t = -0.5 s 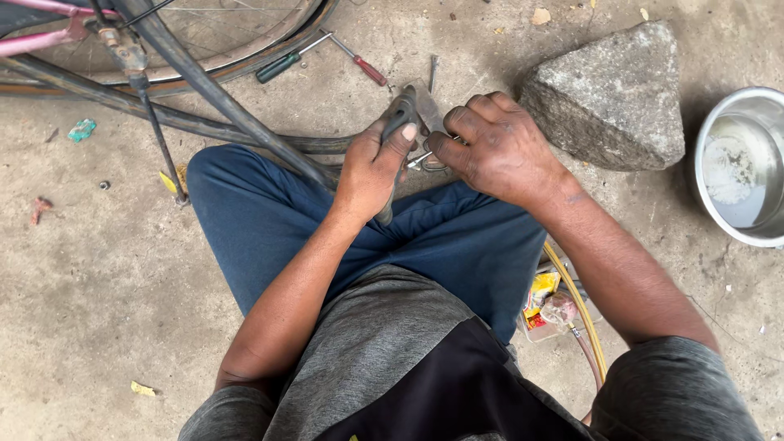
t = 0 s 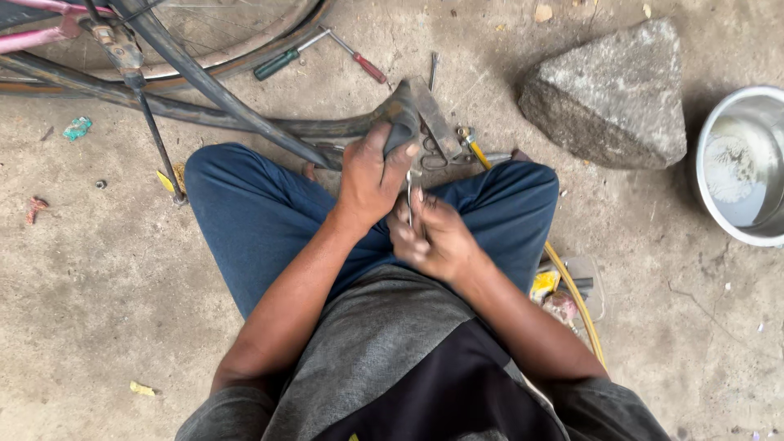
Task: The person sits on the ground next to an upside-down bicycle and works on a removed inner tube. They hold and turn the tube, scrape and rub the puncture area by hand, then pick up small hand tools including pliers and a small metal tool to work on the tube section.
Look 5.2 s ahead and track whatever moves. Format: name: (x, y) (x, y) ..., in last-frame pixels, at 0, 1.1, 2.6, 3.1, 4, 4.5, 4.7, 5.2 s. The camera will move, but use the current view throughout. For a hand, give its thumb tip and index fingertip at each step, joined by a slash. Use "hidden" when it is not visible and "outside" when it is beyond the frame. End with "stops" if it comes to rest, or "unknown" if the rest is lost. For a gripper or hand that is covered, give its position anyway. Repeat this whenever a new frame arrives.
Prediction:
black rubber inner tube: (401, 120) (403, 117) (392, 113) (402, 116) (399, 113) (392, 107) (396, 113) (409, 126)
metal pliers: (409, 201) (424, 158) (418, 151) (423, 162) (410, 190) (420, 148) (417, 154) (413, 202)
left hand: (415, 144)/(403, 134) (419, 130)/(416, 144) (404, 123)/(411, 139) (417, 128)/(416, 137) (412, 136)/(400, 129) (402, 116)/(411, 123) (408, 121)/(413, 132) (421, 152)/(408, 143)
right hand: (418, 188)/(410, 209) (443, 163)/(438, 146) (427, 161)/(429, 142) (452, 163)/(433, 144) (415, 186)/(403, 201) (439, 157)/(431, 139) (443, 156)/(427, 139) (421, 192)/(410, 213)

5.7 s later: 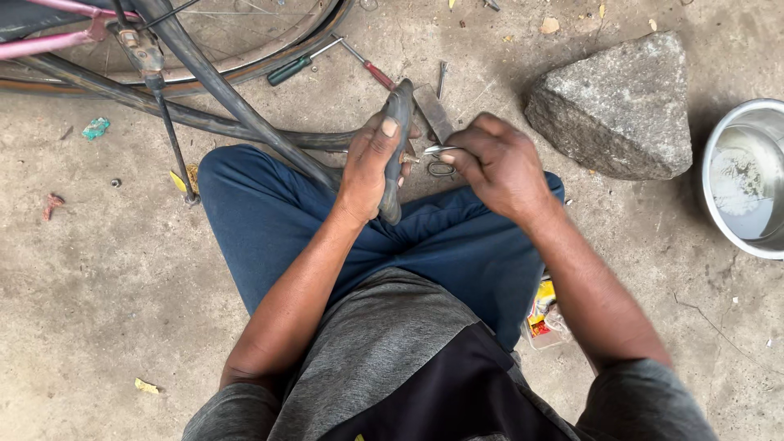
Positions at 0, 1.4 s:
left hand: (390, 122)/(414, 130) (367, 118)/(415, 132)

